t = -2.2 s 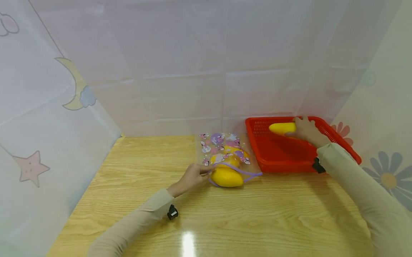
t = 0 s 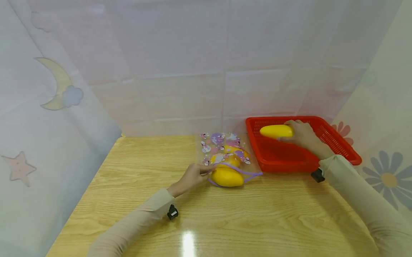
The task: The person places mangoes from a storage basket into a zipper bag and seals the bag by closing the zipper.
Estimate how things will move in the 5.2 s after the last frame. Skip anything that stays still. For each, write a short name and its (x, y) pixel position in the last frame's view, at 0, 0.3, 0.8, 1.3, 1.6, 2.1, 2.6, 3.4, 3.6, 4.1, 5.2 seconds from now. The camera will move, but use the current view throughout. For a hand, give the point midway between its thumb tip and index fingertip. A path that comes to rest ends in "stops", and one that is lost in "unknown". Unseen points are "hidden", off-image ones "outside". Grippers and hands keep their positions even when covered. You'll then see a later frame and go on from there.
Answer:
yellow mango: (277, 132) (277, 133) (276, 131) (275, 132) (273, 133) (270, 135) (267, 136) (264, 141) (263, 142) (261, 146) (253, 155)
right hand: (287, 132) (287, 133) (286, 132) (285, 134) (283, 135) (281, 136) (277, 137) (273, 142) (273, 143) (270, 147) (264, 158)

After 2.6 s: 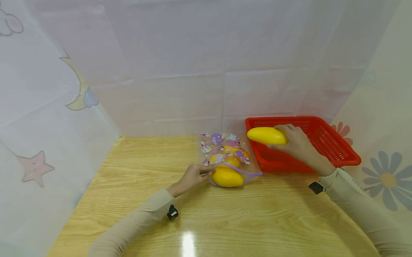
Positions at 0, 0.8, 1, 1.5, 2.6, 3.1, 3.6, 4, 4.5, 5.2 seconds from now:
yellow mango: (267, 136) (263, 141) (263, 142) (260, 146) (253, 155) (250, 160) (246, 164) (244, 168) (241, 172) (236, 179)
right hand: (277, 137) (273, 142) (272, 143) (269, 147) (263, 158) (260, 162) (256, 167) (253, 171) (249, 174) (245, 181)

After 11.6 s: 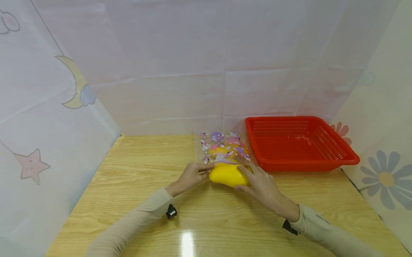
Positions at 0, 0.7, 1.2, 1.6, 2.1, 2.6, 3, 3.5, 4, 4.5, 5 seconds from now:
yellow mango: (230, 149) (229, 149) (228, 148) (226, 146) (225, 146) (225, 145) stops

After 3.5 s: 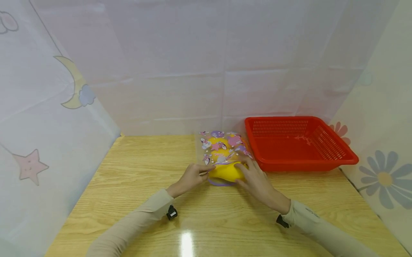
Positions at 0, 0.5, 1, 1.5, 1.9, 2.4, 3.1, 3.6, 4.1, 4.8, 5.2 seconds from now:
right hand: (240, 174) (241, 174) (242, 175) (243, 175) (241, 176) (237, 171) (248, 168) (252, 170) (261, 169) (263, 171) (259, 166)

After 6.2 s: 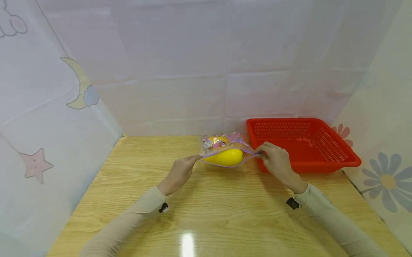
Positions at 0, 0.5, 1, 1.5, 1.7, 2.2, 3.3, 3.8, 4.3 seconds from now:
right hand: (261, 156) (263, 146) (266, 148) (265, 150) (265, 150) (265, 153) (265, 155) (257, 156) (250, 155)

